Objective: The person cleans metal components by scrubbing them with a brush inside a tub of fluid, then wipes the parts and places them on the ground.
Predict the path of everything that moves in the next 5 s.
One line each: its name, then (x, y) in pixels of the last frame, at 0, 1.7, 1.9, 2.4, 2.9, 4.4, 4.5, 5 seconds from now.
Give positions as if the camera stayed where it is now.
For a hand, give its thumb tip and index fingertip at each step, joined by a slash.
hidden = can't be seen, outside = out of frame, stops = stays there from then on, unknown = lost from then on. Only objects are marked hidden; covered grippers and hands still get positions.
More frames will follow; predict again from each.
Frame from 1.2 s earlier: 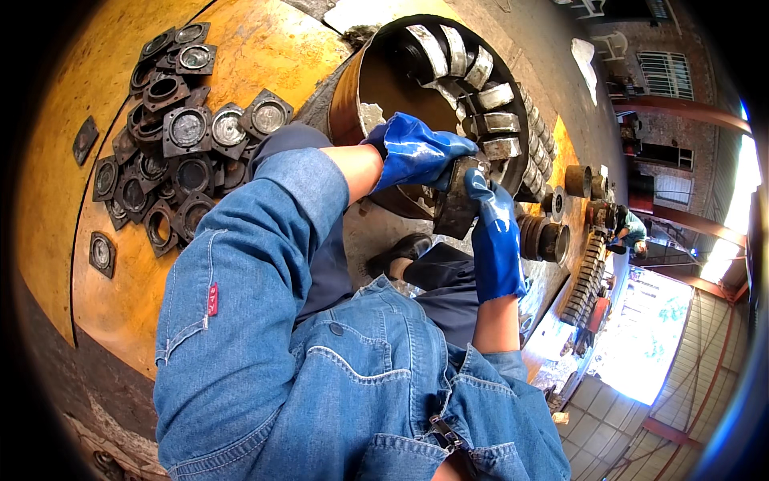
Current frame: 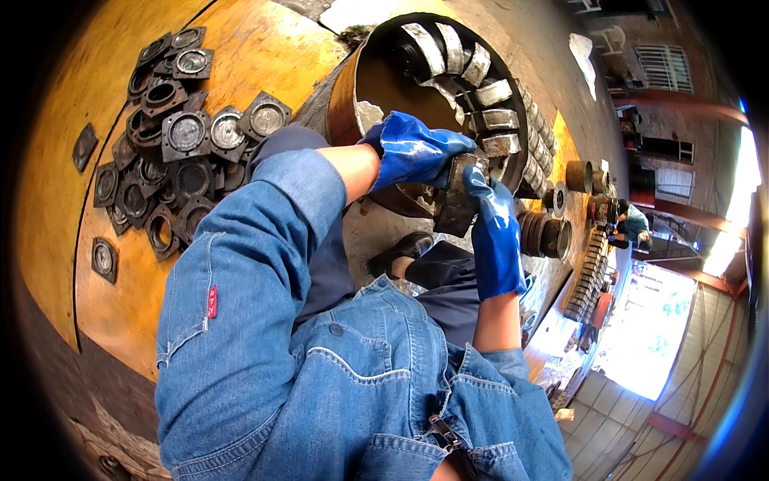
dark metal bearing housing: (459, 195) (462, 190) (460, 194) (460, 174) (452, 171) (471, 193) (453, 177) (448, 148)
left hand: (472, 149)/(478, 160) (462, 155)/(469, 148) (469, 142)/(480, 155) (471, 144)/(483, 156) (452, 134)/(459, 151) (473, 163)/(481, 156) (456, 154)/(466, 152) (431, 110)/(424, 123)
right hand: (478, 172)/(469, 180) (476, 167)/(474, 169) (480, 174)/(470, 176) (467, 164)/(462, 164) (457, 170)/(459, 174) (473, 182)/(473, 170) (452, 175)/(450, 168) (468, 188)/(455, 179)

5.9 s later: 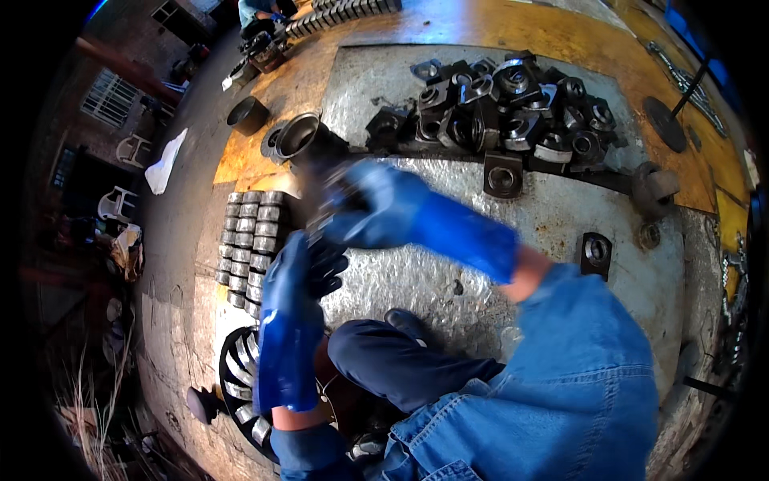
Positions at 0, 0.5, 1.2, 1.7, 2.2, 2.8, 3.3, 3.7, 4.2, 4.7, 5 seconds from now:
shiny metal bearing housing: (262, 429) (262, 429) (262, 429) (263, 431) (278, 435) (301, 422) (288, 430) (288, 430) (295, 434) (297, 421) (301, 420)
thin metal scraper tool: hidden hidden hidden hidden hidden hidden (296, 400) (299, 414) (289, 400) (311, 399) (314, 401)
left hand: (299, 238)/(321, 237) (279, 392)/(288, 382) (280, 441)/(289, 435) (259, 438)/(267, 426) (273, 442)/(282, 427) (292, 422)/(310, 424) (305, 439)/(316, 433) (297, 427)/(303, 419) (290, 429)/(281, 441) (313, 420)/(311, 426) (315, 419)/(311, 427)
right hand: (334, 200)/(339, 187) (321, 303)/(316, 270) (309, 381)/(305, 362) (313, 381)/(311, 365) (309, 391)/(318, 376) (344, 377)/(342, 377) (289, 391)/(295, 382) (295, 392)/(297, 384) (311, 388)/(310, 386) (336, 385)/(333, 381) (337, 390)/(333, 385)

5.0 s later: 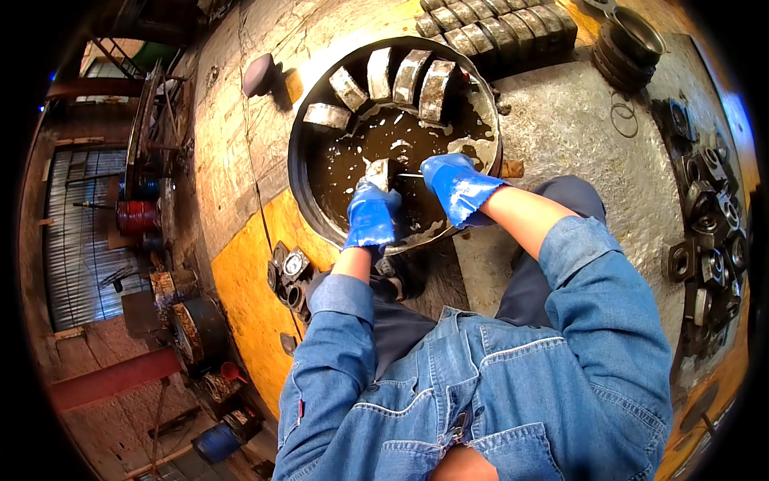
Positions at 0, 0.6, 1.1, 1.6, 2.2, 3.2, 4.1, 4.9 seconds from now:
shiny metal bearing housing: (381, 178) (363, 190) stops
thin metal scraper tool: (411, 176) (401, 189) (418, 188) (414, 185) (408, 202) (405, 202) (411, 205) (444, 203)
left hand: (395, 192)/(374, 191) (365, 203)/(353, 203) (370, 187)/(360, 198) (361, 184)/(359, 196) stops
right hand: (446, 194)/(444, 185) (435, 204)/(433, 199) (441, 195)/(441, 189) (445, 197)/(446, 190) (436, 203)/(437, 201) (433, 205)/(435, 204) (440, 212)/(441, 208) (473, 197)/(473, 192)

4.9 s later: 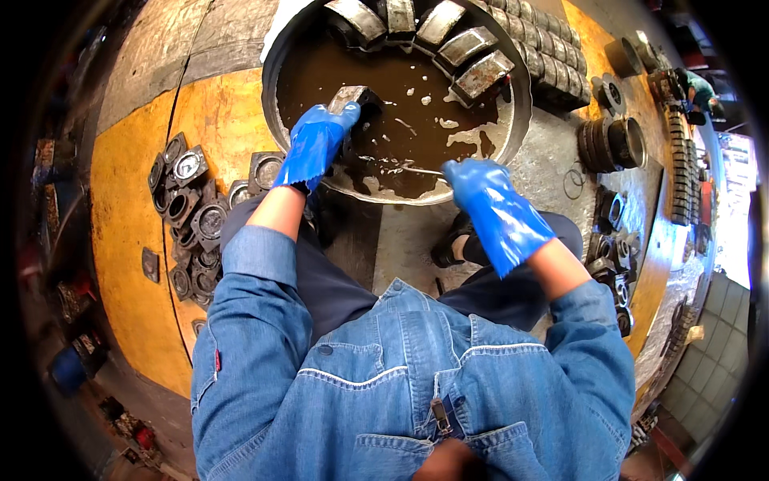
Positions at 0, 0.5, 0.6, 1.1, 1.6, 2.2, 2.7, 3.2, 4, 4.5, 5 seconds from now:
shiny metal bearing housing: (353, 108) (344, 110) (342, 110) (342, 118) (345, 113) (341, 121) stops
red-handled brush: (507, 87) (507, 87) (504, 90) (487, 108) (471, 126) (391, 93) (385, 91) (413, 113) (370, 151) (395, 94) (368, 156)
left hand: (358, 105)/(332, 117) (334, 101)/(332, 116) (330, 101)/(328, 117) (327, 106)/(326, 128) (327, 99)/(328, 110) (317, 114)/(316, 100) (314, 112)/(316, 98) (312, 112)/(314, 104) (320, 99)/(317, 108) (329, 106)/(316, 107) (319, 108)/(321, 99)
right hand: (461, 181)/(458, 175) (474, 184)/(477, 179) (480, 146)/(485, 137) (487, 96)/(480, 99) (470, 115)/(462, 112) (382, 90)/(377, 89) (377, 86)/(372, 87) (441, 100)/(424, 102) (375, 159)/(377, 167) (410, 87)/(399, 80) (373, 143)/(362, 148)

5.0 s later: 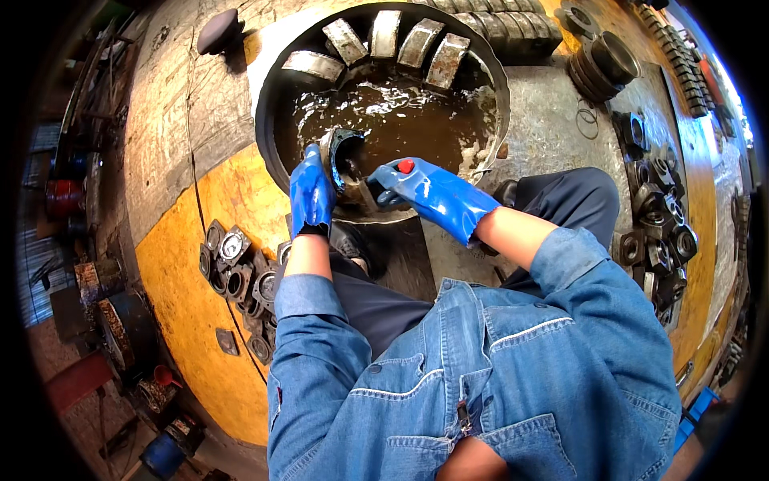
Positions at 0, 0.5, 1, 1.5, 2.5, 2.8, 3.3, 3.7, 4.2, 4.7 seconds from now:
red-handled brush: (377, 184) (393, 124) (395, 157) (350, 156) (344, 157) (348, 163) (360, 159) (352, 146) (350, 159) (354, 155)
left hand: (319, 160)/(318, 151) (322, 153)/(319, 155) (316, 161)/(317, 148) (307, 181)/(306, 155) (321, 142)/(334, 152) (322, 163)/(318, 151) (313, 180)/(313, 152) (308, 183)/(304, 157) (311, 175)/(313, 152) (315, 175)/(316, 149)
right hand: (374, 172)/(369, 179) (389, 115)/(390, 124) (403, 138)/(390, 147) (375, 141)/(365, 146) (353, 177)/(362, 173) (355, 169)/(355, 172) (370, 145)/(367, 142) (348, 157)/(338, 163) (374, 190)/(376, 182) (355, 179)/(355, 176)

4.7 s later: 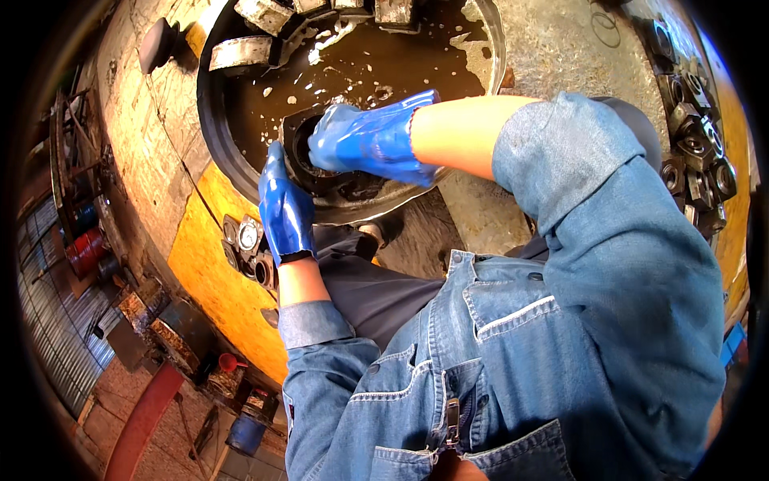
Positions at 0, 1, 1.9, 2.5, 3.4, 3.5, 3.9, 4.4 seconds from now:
red-handled brush: (320, 137) (323, 126) (320, 149) (347, 115) (346, 161) (350, 162) (332, 169) (341, 118)
left hand: (285, 174)/(276, 145) (281, 188)/(273, 151) (288, 136)/(294, 136) stops
right hand: (334, 158)/(334, 152) (320, 141)/(315, 150) (333, 159)/(332, 153) (339, 138)/(345, 116) (351, 161)/(345, 150) (351, 161)/(346, 152) (336, 166)/(336, 154) (332, 122)/(326, 125)

